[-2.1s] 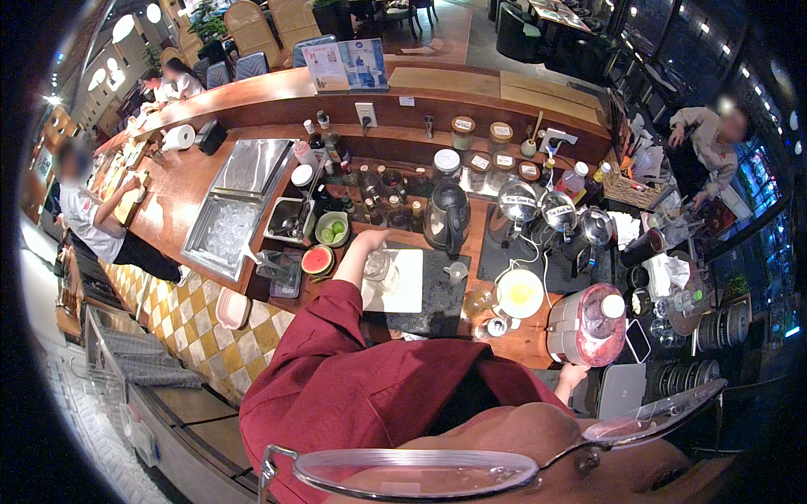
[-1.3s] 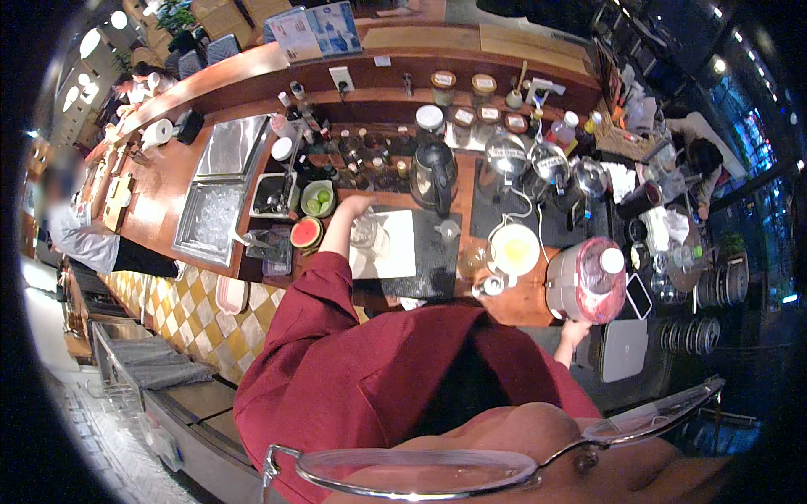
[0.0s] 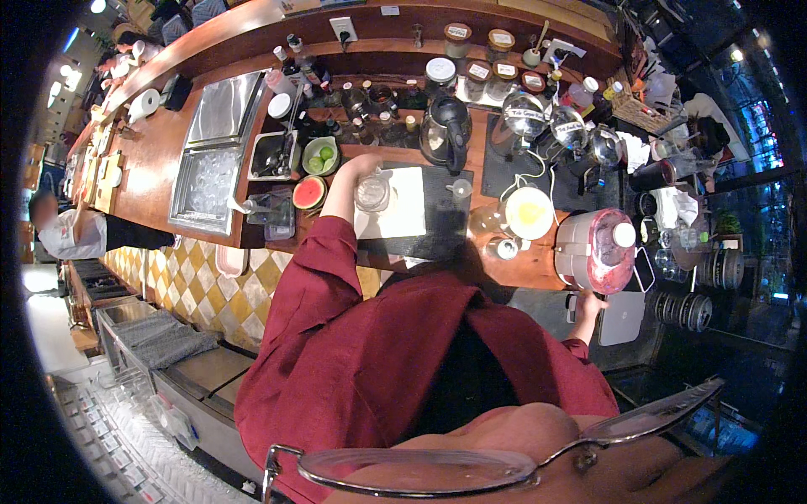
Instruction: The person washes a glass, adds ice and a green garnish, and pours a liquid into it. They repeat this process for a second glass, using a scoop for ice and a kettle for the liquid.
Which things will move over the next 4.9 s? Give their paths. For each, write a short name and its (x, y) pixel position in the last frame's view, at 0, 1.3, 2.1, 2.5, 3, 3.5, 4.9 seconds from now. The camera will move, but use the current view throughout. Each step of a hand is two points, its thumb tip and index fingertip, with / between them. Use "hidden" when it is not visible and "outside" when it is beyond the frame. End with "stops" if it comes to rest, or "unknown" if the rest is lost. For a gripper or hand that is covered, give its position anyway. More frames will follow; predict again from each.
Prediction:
right hand: (575, 288)/(588, 293) (469, 155)/(460, 105) (467, 160)/(481, 124) (469, 150)/(465, 105) (470, 153)/(458, 109) (465, 151)/(462, 102) (473, 292)/(474, 296)

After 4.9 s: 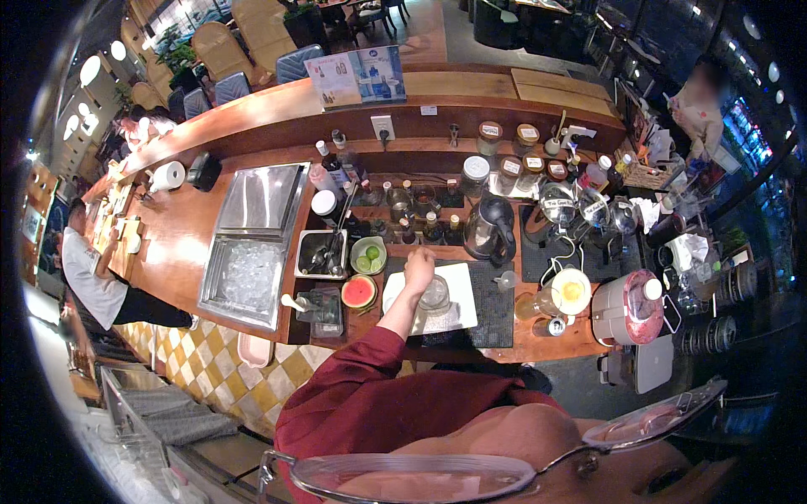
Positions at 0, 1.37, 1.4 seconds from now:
thin metal bar spoon: (427, 272) (438, 279) (440, 283)
left hand: (429, 256)/(430, 255) (436, 277)/(425, 272) (442, 278)/(432, 272)
right hand: (527, 372)/(528, 376) (660, 333)/(674, 306) (661, 331)/(675, 305)

